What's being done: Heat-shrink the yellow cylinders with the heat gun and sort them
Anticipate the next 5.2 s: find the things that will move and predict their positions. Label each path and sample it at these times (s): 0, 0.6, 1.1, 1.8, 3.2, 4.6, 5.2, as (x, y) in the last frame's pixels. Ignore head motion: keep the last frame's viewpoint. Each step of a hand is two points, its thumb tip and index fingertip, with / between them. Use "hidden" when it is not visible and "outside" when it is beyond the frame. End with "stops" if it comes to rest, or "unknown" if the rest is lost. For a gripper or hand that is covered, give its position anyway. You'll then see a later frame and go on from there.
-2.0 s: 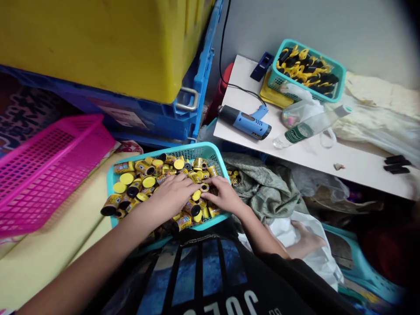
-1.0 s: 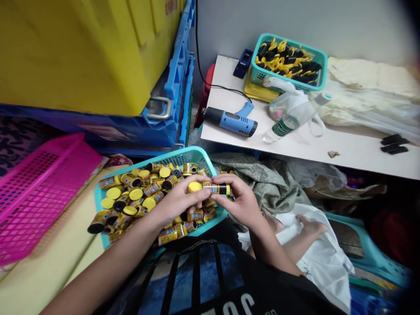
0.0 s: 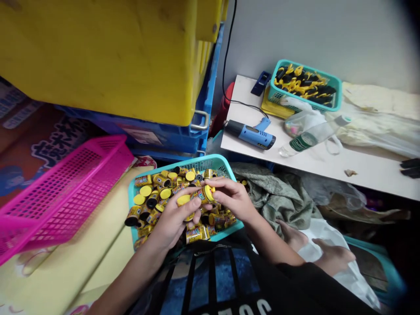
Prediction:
yellow cylinder: (205, 195) (205, 213) (266, 181) hidden hidden hidden hidden
yellow cylinder: (184, 202) (184, 210) (255, 187) hidden hidden hidden hidden
left hand: (203, 199)/(201, 190) (202, 214)/(206, 210) (265, 169)/(256, 172) (212, 194)/(217, 193) (268, 187)/(255, 183) (229, 189)/(228, 179) (261, 194)/(260, 184)
right hand: (210, 194)/(203, 187) (219, 214)/(180, 203) (273, 171)/(253, 177) (219, 210)/(223, 199) (271, 189)/(275, 185) (256, 196)/(262, 186) (256, 187)/(256, 187)

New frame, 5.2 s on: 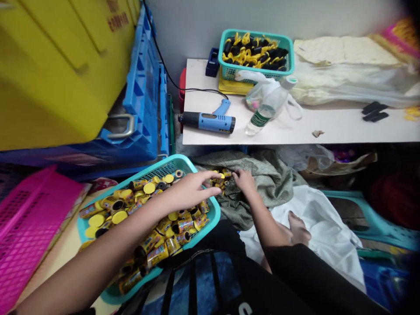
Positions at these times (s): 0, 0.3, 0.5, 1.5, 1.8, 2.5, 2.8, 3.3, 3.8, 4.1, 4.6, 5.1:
yellow cylinder: hidden hidden hidden hidden (202, 207) (206, 203) (238, 186) hidden hidden hidden hidden hidden
yellow cylinder: hidden hidden hidden hidden hidden hidden hidden hidden (199, 215) (228, 197) hidden hidden
grey-green woven sack: (266, 182) (262, 179) (262, 188) (246, 197) stops
left hand: (220, 189)/(222, 176) (197, 200)/(201, 192) (187, 211)/(192, 203) (186, 209)/(189, 205) (172, 208)/(179, 188) (176, 223)/(177, 204) (211, 199)/(216, 173) (181, 222)/(184, 220) (188, 226)/(191, 219) (182, 206)/(182, 208) (189, 191)/(193, 190) (167, 182)/(166, 178)
right hand: (232, 175)/(234, 174) (246, 188)/(246, 183) (278, 182)/(277, 179) (205, 206)/(202, 206) (200, 216)/(194, 201) (203, 209)/(207, 198) (241, 194)/(240, 181) (204, 234)/(196, 221) (199, 226)/(198, 211) (235, 187)/(225, 188) (201, 182)/(201, 179) (181, 195)/(186, 180)

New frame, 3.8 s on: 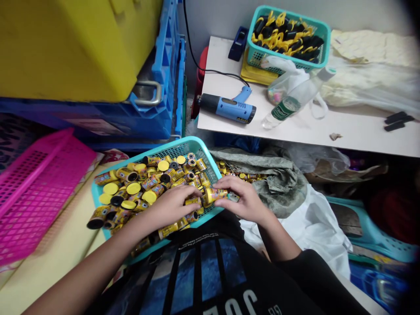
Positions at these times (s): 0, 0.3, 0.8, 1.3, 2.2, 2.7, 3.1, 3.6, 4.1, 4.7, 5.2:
yellow cylinder: (215, 194) (244, 182) hidden hidden hidden hidden hidden hidden hidden hidden hidden
yellow cylinder: hidden hidden hidden (183, 165) (127, 162) (137, 178) (160, 189) (154, 186) (132, 190) hidden hidden
yellow cylinder: hidden hidden hidden hidden (192, 166) (234, 157) (172, 185) (166, 197) (158, 177) (116, 210) (251, 170)
left hand: (199, 205)/(202, 199) (199, 184)/(197, 186) (202, 173)/(205, 173) (184, 160)/(181, 157) (117, 168)/(130, 161) (131, 179)/(133, 166) (162, 189)/(172, 168) (151, 187)/(164, 164) (143, 188)/(124, 156) (125, 224)/(109, 174) (153, 194)/(158, 167)
right hand: (215, 205)/(213, 190) (255, 172)/(241, 174) (216, 165)/(215, 163) (192, 176)/(197, 163) (189, 172)/(189, 162) (238, 159)/(235, 155) (186, 185)/(176, 174) (164, 210)/(166, 191) (156, 168)/(155, 154) (101, 219)/(113, 193) (254, 170)/(247, 157)

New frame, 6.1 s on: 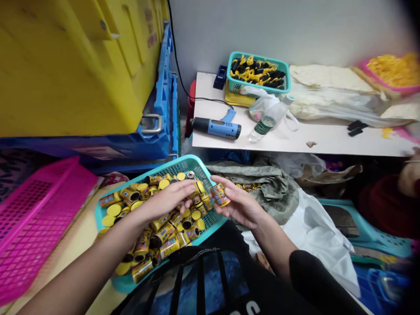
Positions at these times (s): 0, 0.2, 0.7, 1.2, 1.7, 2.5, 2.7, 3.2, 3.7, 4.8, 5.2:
yellow cylinder: (220, 194) (227, 188) (244, 188) hidden hidden hidden hidden hidden hidden hidden hidden
yellow cylinder: (198, 189) (200, 190) (219, 188) hidden hidden hidden hidden hidden hidden hidden hidden
yellow cylinder: hidden hidden hidden hidden hidden (207, 190) (215, 187) (268, 177) hidden hidden hidden
left hand: (199, 187)/(205, 188) (203, 192)/(201, 191) (227, 189)/(216, 186) (222, 183)/(221, 172) (191, 192)/(193, 188) (184, 197)/(181, 184) (190, 198)/(187, 186) (227, 185)/(227, 169) (187, 181)/(189, 176) (209, 191)/(202, 180) (209, 195)/(210, 191)
right hand: (225, 189)/(212, 181) (232, 186)/(222, 181) (254, 179)/(243, 187) (257, 177)/(259, 181) unknown

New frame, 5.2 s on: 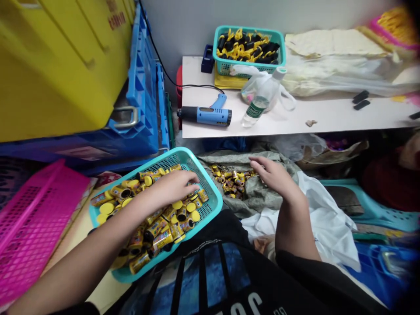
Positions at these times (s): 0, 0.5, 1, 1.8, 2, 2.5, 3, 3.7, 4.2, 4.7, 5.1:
yellow cylinder: hidden hidden (207, 187) (204, 169) (234, 165) hidden hidden hidden hidden hidden hidden
left hand: (198, 187)/(200, 183) (179, 190)/(183, 182) (184, 201)/(185, 186) (180, 182)/(180, 168) (172, 175)/(174, 174) (187, 173)/(186, 164) (174, 197)/(168, 178) (224, 178)/(218, 171) unknown
right hand: (248, 165)/(244, 163) (200, 197)/(199, 194) (205, 200)/(205, 181) (204, 169)/(203, 165) (234, 161)/(236, 164) (200, 190)/(200, 170) (205, 193)/(209, 177) (254, 170)/(254, 166) (203, 175)/(202, 169) (178, 194)/(175, 187) (172, 204)/(166, 187)

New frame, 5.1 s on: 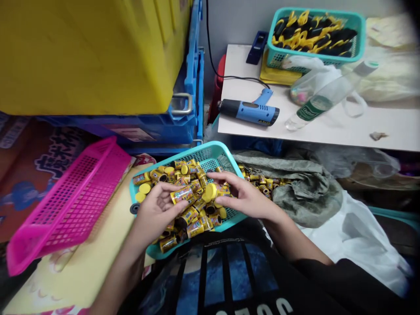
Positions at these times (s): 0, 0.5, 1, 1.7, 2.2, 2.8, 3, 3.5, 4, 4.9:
yellow cylinder: (182, 195) (210, 195) (222, 187) hidden hidden hidden hidden hidden hidden hidden
yellow cylinder: (212, 192) (236, 184) (247, 183) hidden hidden hidden hidden hidden hidden hidden
yellow cylinder: hidden hidden hidden hidden (197, 207) (209, 203) (211, 202) (213, 203) (172, 194) (193, 206)
yellow cylinder: hidden hidden hidden hidden (221, 195) (231, 196) (234, 193) (236, 192) hidden hidden
left hand: (190, 199)/(183, 190) (219, 205)/(207, 190) (222, 193)/(223, 178) (193, 219)/(190, 206) (200, 215)/(193, 204) (209, 211)/(203, 194) (210, 210)/(208, 189) (209, 210)/(212, 184) (179, 200)/(165, 195) (203, 211)/(200, 193)
right hand: (215, 199)/(207, 179) (231, 197)/(235, 183) (248, 194)/(248, 177) (210, 206)/(200, 193) (218, 209)/(213, 189) (227, 208)/(233, 193) (230, 203)/(236, 193) (231, 202)/(237, 193) (208, 202)/(201, 197) (210, 209)/(200, 194)

